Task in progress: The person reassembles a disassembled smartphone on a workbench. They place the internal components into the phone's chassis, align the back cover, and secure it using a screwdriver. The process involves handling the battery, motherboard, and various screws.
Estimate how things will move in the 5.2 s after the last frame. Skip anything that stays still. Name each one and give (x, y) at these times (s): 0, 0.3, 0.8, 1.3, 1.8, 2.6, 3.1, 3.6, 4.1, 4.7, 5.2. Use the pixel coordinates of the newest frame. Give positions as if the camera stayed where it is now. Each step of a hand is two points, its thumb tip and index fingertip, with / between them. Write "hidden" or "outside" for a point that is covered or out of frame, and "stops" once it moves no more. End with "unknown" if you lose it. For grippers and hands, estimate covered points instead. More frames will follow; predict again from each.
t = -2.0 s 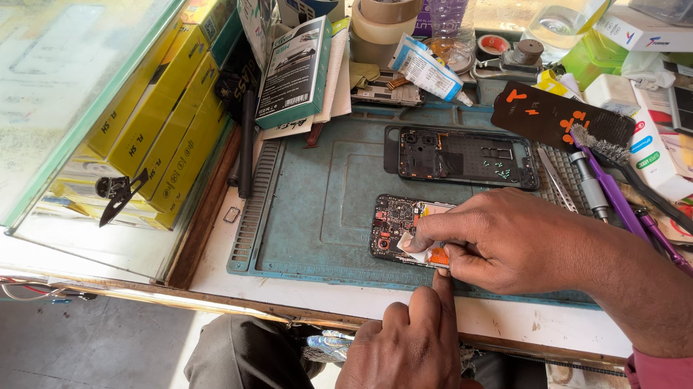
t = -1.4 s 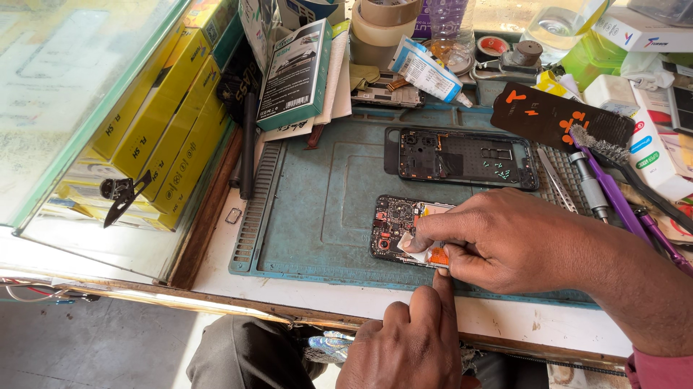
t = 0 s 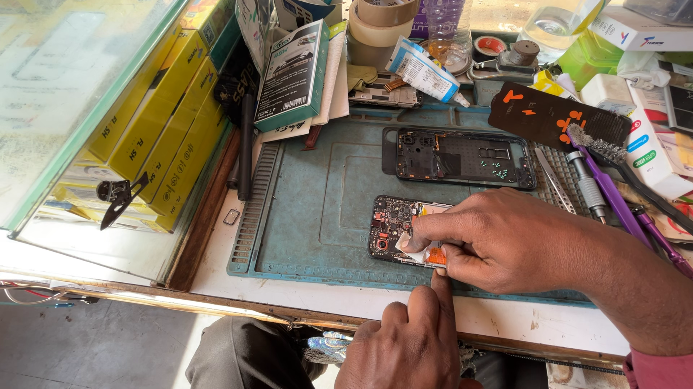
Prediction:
small folded white paper: (410, 245) (410, 246) (410, 245) (410, 246) (410, 246) (411, 246) (409, 246) (414, 243) (410, 235) (403, 229) (358, 205)
left hand: (469, 385)/(428, 277) (469, 384)/(429, 277) (455, 349)/(430, 274) (453, 349)/(429, 278) (459, 363)/(429, 274) (458, 380)/(431, 275) (454, 388)/(431, 277) (468, 378)/(456, 300) (409, 284)/(391, 240) (395, 247)/(405, 220) (395, 234)/(384, 233)
right hand: (441, 259)/(407, 246) (441, 259)/(407, 246) (441, 258)/(411, 245) (440, 258)/(411, 248) (440, 258)/(409, 247) (440, 258)/(408, 246) (442, 262)/(409, 249) (437, 267)/(434, 252) (436, 260)/(434, 244) (425, 266)/(434, 236) (442, 227)/(448, 220)

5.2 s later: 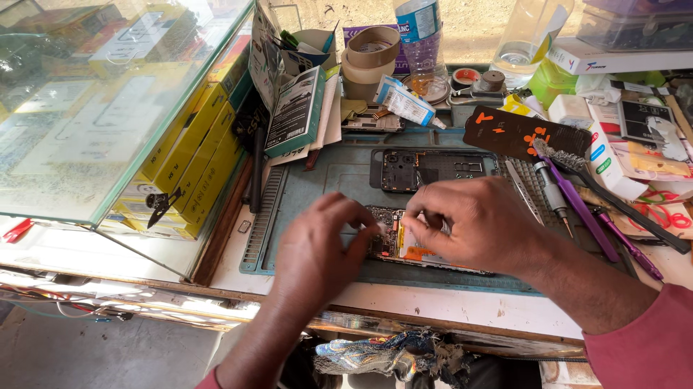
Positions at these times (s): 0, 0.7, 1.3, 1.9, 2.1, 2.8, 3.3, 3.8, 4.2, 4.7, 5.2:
black plastic phone midframe: (441, 172) (441, 172) (441, 172) (442, 169) (441, 168) (446, 132) (435, 116) (418, 110) (410, 115) stops
small folded white paper: (351, 212) (300, 187) stops
left hand: (375, 231)/(367, 231) (308, 158)/(289, 147) (387, 161)/(385, 126) (381, 195)/(386, 140) (380, 194)/(388, 141) (385, 161)/(385, 103) (373, 97)/(379, 99) (356, 87)/(361, 91) stops
right hand: (412, 222)/(417, 217) (494, 129)/(506, 127) (488, 182)/(476, 138) (487, 203)/(470, 135) (487, 200)/(468, 133) (498, 169)/(486, 93) (485, 157)/(480, 81) (440, 204)/(429, 193) (411, 236)/(395, 215) (422, 235)/(397, 219) (476, 216)/(472, 210)

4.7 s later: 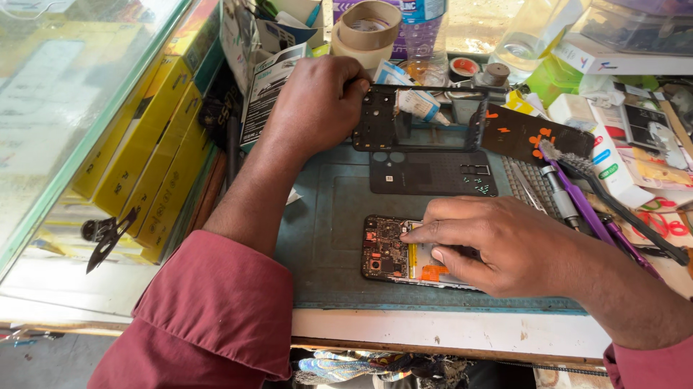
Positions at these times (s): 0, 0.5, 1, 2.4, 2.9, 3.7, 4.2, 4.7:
black plastic phone midframe: (419, 119) (415, 118) (414, 117) (423, 128) (429, 137) (432, 165) (440, 175) (444, 171)
small black phone speaker module: (535, 254) (535, 254) (535, 254) hidden (519, 257) (555, 227) (554, 243) (559, 211)
left hand: (364, 83)/(362, 82) (361, 80)/(358, 80) (362, 79)/(358, 80) (361, 97)/(359, 112) (368, 105)/(369, 117) (377, 125)/(379, 134) (390, 136)/(390, 146) (417, 139)/(414, 129)
right hand: (439, 256)/(409, 237) (496, 233)/(487, 224) (486, 242)/(498, 224) (552, 256)/(562, 242) (527, 276)/(546, 265) (527, 251)/(540, 237) (520, 268)/(540, 255) (520, 236)/(544, 224)

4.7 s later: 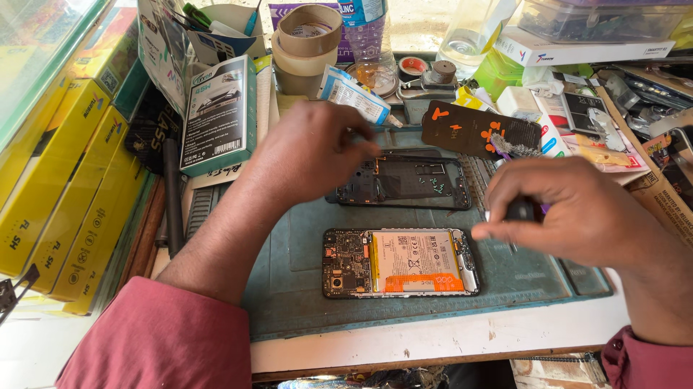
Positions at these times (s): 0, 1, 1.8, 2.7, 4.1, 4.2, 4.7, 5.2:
opened smartphone body with orange-labelled battery: (401, 263) (401, 263) (410, 258) (387, 253) (392, 260) (395, 260) (397, 259) (404, 255)
small black phone speaker module: (518, 212) (460, 211) (479, 255) (453, 260) stops
left hand: (370, 149)/(367, 138) (445, 188)/(444, 195) (419, 303)/(415, 223) (397, 242)/(395, 199) (413, 287)/(434, 249) (414, 288)/(432, 260) (414, 293)/(437, 259) (411, 300)/(408, 265)
right hand: (483, 240)/(504, 226) (476, 242)/(470, 203) (497, 276)/(488, 250) (465, 287)/(455, 254) (460, 274)/(467, 255) (457, 275)/(464, 255) (464, 277)/(469, 256) (465, 272)/(470, 255)

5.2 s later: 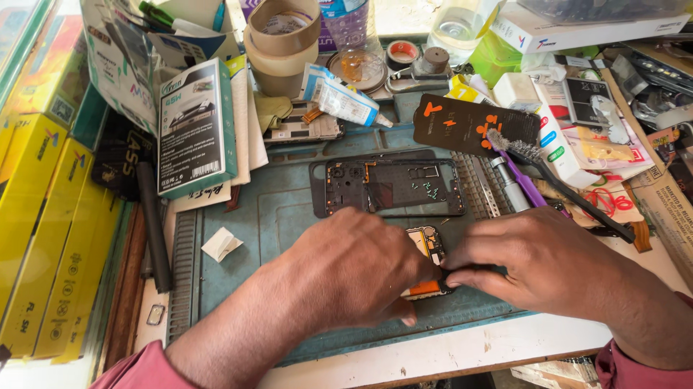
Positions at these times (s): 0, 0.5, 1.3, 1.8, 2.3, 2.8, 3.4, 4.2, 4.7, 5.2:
opened smartphone body with orange-labelled battery: (398, 271) (391, 260) (382, 274) (374, 273) (381, 274) (384, 258) (386, 273) (392, 264) (393, 263) (395, 248)
left hand: (406, 330)/(402, 290) (418, 342)/(403, 295) (407, 303)/(402, 245) (365, 337)/(357, 254) (364, 335)/(350, 283) (331, 252)/(332, 246) (344, 276)/(369, 264) (359, 280)/(361, 274) (366, 291)/(374, 262) (345, 244)/(340, 239)
right hand: (460, 290)/(466, 270) (456, 286)/(462, 265) (464, 294)/(454, 255) (453, 310)/(447, 262) (472, 316)/(452, 272) (465, 277)/(461, 252) (465, 295)/(468, 269) (467, 285)/(470, 260) (464, 287)/(468, 259) (465, 271)/(472, 247)

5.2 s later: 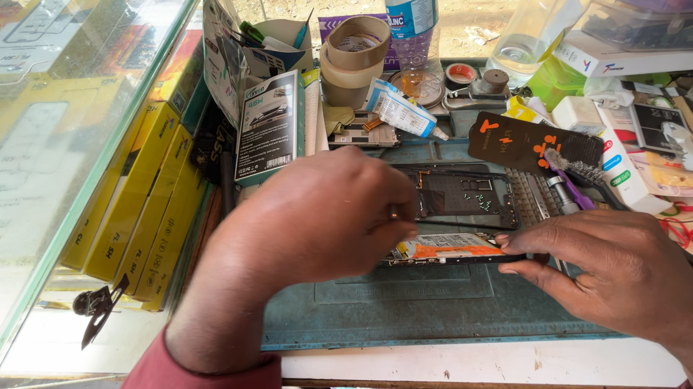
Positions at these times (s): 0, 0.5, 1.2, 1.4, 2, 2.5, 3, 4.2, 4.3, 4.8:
opened smartphone body with orange-labelled battery: (442, 250) (440, 256) (440, 250) (440, 249) (441, 249) (442, 249) (441, 247) (437, 239) stops
left hand: (404, 228)/(398, 226) (400, 242)/(401, 242) (427, 261)/(387, 245) (428, 257)/(405, 232) (423, 254)/(402, 237) (422, 253)/(399, 240) (420, 256)/(401, 232) (415, 240)/(401, 216) (414, 239)/(398, 217) (415, 238)/(392, 220)
right hand: (512, 276)/(520, 253) (515, 284)/(519, 262) (507, 279)/(517, 253) (505, 275)/(515, 250) (503, 279)/(511, 246) (501, 278)/(510, 246) (499, 274)/(511, 246) (507, 250)/(496, 229) (509, 248)/(498, 224) (504, 245)/(501, 227)

